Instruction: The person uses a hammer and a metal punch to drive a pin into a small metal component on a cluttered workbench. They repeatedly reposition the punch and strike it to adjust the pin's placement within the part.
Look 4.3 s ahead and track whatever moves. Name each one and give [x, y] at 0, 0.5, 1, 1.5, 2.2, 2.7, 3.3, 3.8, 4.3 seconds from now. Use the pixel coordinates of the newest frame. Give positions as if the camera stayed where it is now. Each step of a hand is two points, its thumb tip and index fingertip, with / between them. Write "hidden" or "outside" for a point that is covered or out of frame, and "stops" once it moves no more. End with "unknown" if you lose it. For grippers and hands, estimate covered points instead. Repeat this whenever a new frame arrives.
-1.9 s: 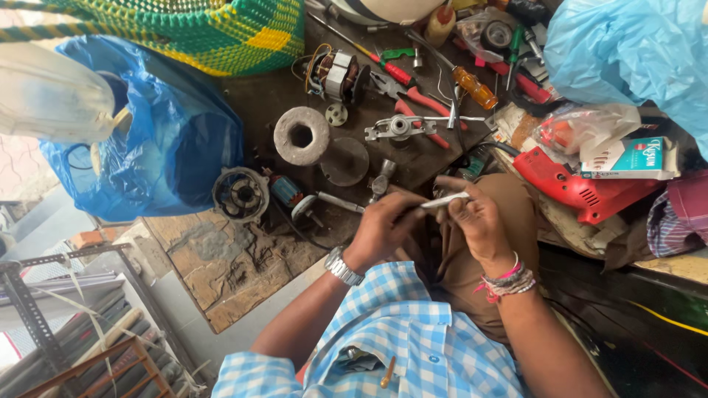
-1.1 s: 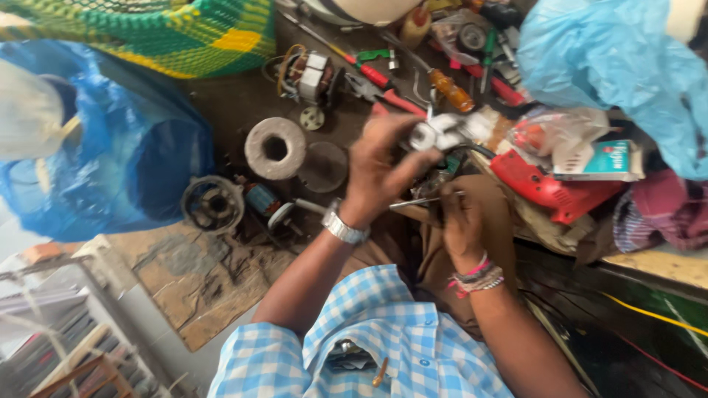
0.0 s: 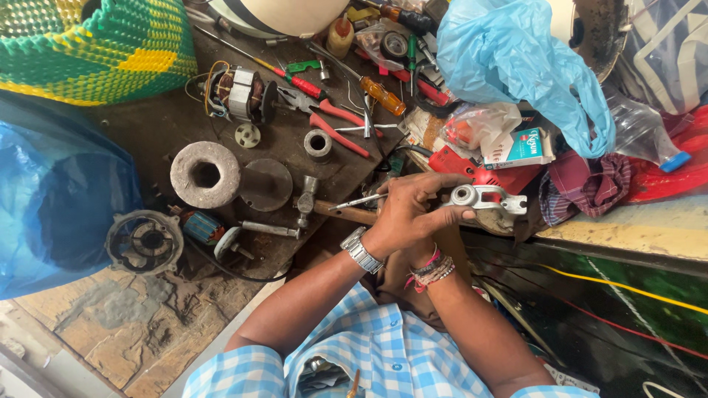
silver metal motor bracket: [466, 197] [464, 196] [380, 137] [319, 140] [318, 139] [327, 139] stops
steel punch rod: [361, 201] [360, 201] [398, 198] [373, 180] [342, 164] [343, 175] [337, 166] [336, 162] [330, 160]
ball-peen hammer with wooden handle: [329, 208] [329, 208] [329, 208] [329, 208] [329, 208] [329, 208] [330, 224] [389, 223] [382, 200]
left hand: [468, 217]/[465, 181] [467, 215]/[461, 181] [383, 153]/[366, 128] [324, 151]/[308, 129] [319, 153]/[311, 123] [326, 157]/[326, 133] [320, 147]/[322, 135] [323, 152]/[322, 135] [318, 151]/[321, 136]
right hand: [403, 196]/[383, 188] [402, 196]/[385, 189] [419, 186]/[408, 202] [395, 186]/[379, 179] [344, 175]/[344, 158] [333, 174]/[335, 158] [352, 236]/[354, 222] [380, 236]/[393, 223] [385, 228]/[398, 206]

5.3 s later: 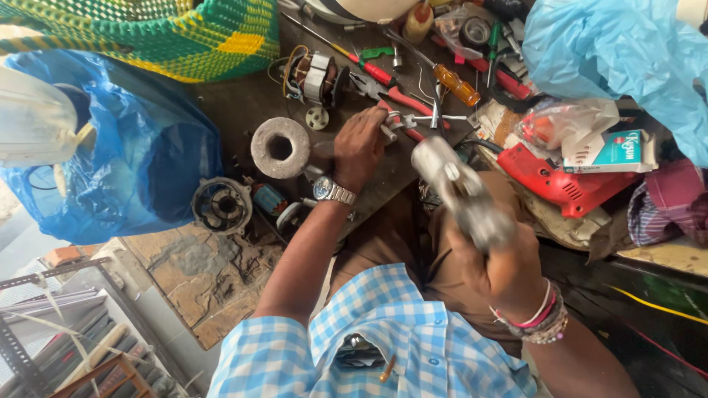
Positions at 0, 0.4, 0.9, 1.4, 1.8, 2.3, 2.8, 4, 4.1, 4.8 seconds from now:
silver metal motor bracket: [394, 121] [393, 118] [398, 131] hidden hidden hidden hidden [385, 133] stops
steel punch rod: [388, 132] [389, 124] [389, 139] hidden hidden hidden hidden [379, 125] [387, 126] [443, 130]
ball-peen hammer with wooden handle: [468, 205] [470, 153] [481, 180] [436, 160] [436, 158] [442, 177] [428, 142] [451, 191] [425, 202] [399, 212]
left hand: [379, 133]/[383, 116] [381, 134]/[384, 117] [384, 135]/[392, 121] [388, 135]/[392, 119] [386, 135]/[390, 119] [384, 137]/[389, 120] [391, 136]/[387, 117] [393, 140]/[372, 102] [389, 146]/[372, 109] [384, 147]/[369, 112]
right hand: [449, 233]/[465, 218] [459, 193]/[473, 181] [469, 207]/[475, 189] [430, 192]/[449, 173] [435, 188]/[457, 170] [449, 212]/[468, 177] [426, 171]/[458, 153] [446, 210]/[452, 206] [429, 219]/[436, 198] [376, 108]/[382, 101]

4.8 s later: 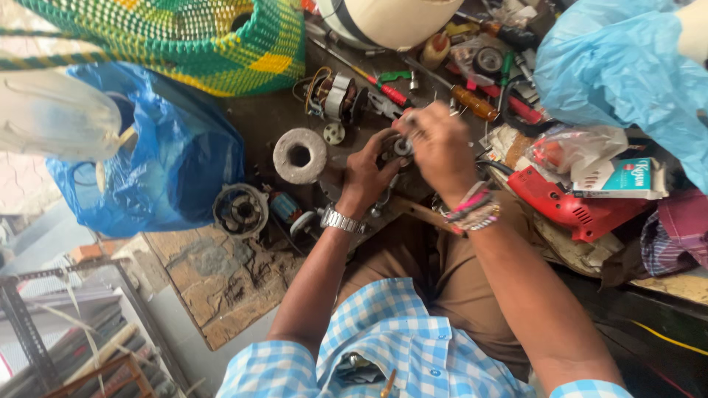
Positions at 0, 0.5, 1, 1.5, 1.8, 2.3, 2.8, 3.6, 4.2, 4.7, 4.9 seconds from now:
silver metal motor bracket: [402, 146] [404, 143] [420, 147] [451, 152] [442, 152] [440, 153] [407, 148] [411, 150] [419, 151] stops
steel punch rod: [464, 145] [500, 150] [496, 149] [496, 148] [495, 148] [494, 147] [494, 147] [433, 169] [423, 168] stops
ball-peen hammer with wooden handle: [405, 206] [405, 206] [405, 206] [405, 206] [405, 206] [405, 206] [405, 206] [405, 206] [405, 206] [448, 254] [531, 310]
left hand: [404, 159]/[392, 125] [402, 159]/[391, 124] [416, 163]/[405, 126] [437, 162]/[435, 141] [419, 150]/[442, 151] [417, 149]/[436, 146] [399, 162]/[394, 136] [407, 161]/[401, 131] [408, 161]/[412, 146] stops
right hand: [400, 121]/[406, 115] [535, 144]/[521, 150] [529, 141]/[516, 145] [527, 141]/[512, 144] [528, 140]/[513, 143] [527, 140]/[513, 144] [526, 148]/[513, 148] [439, 172]/[445, 164] [417, 200]/[435, 176] [451, 270]/[461, 249] [497, 302]/[505, 275]

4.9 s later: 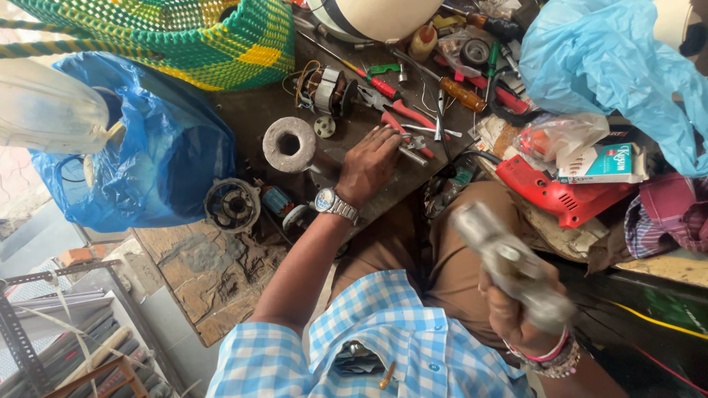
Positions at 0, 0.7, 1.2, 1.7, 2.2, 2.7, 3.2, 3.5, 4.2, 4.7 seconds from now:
silver metal motor bracket: [408, 142] [404, 143] [402, 144] [402, 141] [404, 144] [400, 137] [395, 140] [388, 142] [395, 126] [421, 134]
steel punch rod: [413, 156] hidden hidden hidden hidden hidden hidden [413, 115] [474, 118] [478, 118]
ball-peen hammer with wooden handle: [511, 274] [479, 202] [454, 185] [474, 165] [477, 167] [457, 167] [408, 192] stops
left hand: [397, 149]/[399, 137] [396, 149]/[400, 135] [397, 147]/[400, 134] [396, 149]/[396, 137] [398, 145]/[397, 132] [400, 148]/[397, 125] [399, 156]/[383, 110] [396, 157]/[379, 110] [383, 147]/[376, 125] [394, 140]/[418, 141]
right hand: [486, 285]/[493, 259] [476, 233]/[490, 208] [456, 212]/[468, 189] [473, 207]/[487, 180] [473, 198]/[486, 165] [463, 201]/[476, 164] [409, 195]/[415, 171] [391, 123]/[396, 116] [497, 109]/[492, 113] [499, 107]/[494, 112]

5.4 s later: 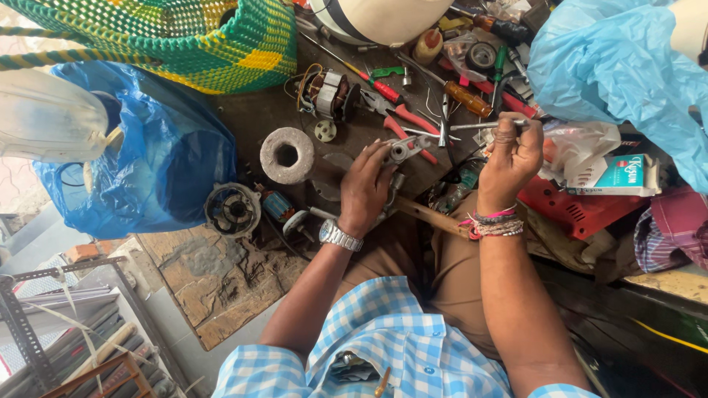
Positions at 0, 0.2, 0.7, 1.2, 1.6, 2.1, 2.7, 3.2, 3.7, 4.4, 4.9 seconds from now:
silver metal motor bracket: [400, 150] [400, 150] [399, 151] [401, 151] [408, 149] [418, 150] [417, 151] [419, 151] [418, 147] [420, 148] [405, 156]
steel punch rod: [485, 125] [482, 124] [445, 157] [429, 168] [424, 167] [424, 171] [420, 165] [416, 166] [417, 158] [414, 153] [385, 131]
ball-peen hammer with wooden handle: [410, 207] [410, 207] [410, 207] [410, 207] [410, 207] [410, 207] [459, 239] [510, 225] [489, 205] [515, 221] [413, 213]
left hand: [391, 165]/[389, 144] [390, 168]/[384, 140] [409, 167]/[388, 122] [405, 160]/[393, 118] [405, 160]/[401, 124] [403, 162]/[410, 145] [403, 157]/[407, 144] [402, 153]/[406, 143] [405, 153]/[409, 140] [406, 156]/[408, 139] [399, 155]/[401, 138]
right hand: [505, 119]/[499, 121] [500, 119]/[496, 122] [458, 166]/[467, 158] [435, 174]/[444, 167] [426, 174]/[437, 166] [420, 188]/[434, 171] [459, 261]/[469, 231] [502, 259]/[512, 223] [478, 230]/[494, 188] [496, 251]/[510, 217] [435, 231]/[416, 206]

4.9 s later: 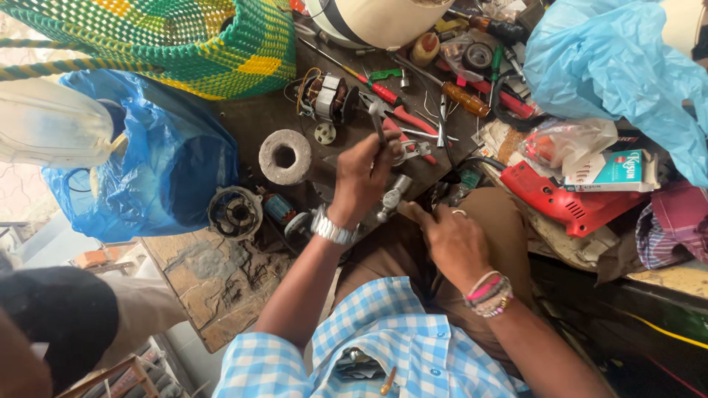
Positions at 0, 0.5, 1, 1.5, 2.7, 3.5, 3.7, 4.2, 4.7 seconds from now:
steel punch rod: [378, 127] [408, 212] [434, 194] [418, 162] [417, 169] [411, 164] [411, 158] [411, 153] [440, 230]
ball-peen hammer with wooden handle: [408, 208] [403, 206] [403, 206] [403, 206] [404, 206] [474, 204] [514, 236] [508, 216] [492, 219]
left hand: [393, 151]/[395, 134] [405, 223]/[401, 213] [393, 181]/[393, 169] [398, 157]/[389, 113] [400, 157]/[408, 141] [395, 149]/[403, 138] [395, 150]/[404, 137] [407, 151]/[408, 138] [423, 250]/[417, 247]
right hand: [434, 226]/[414, 202] [412, 223]/[419, 196] [460, 207]/[457, 197] [429, 176]/[436, 166] [419, 224]/[423, 194] [470, 233]/[488, 204] [490, 259]/[493, 242] [494, 245]/[510, 215] [452, 233]/[464, 227]

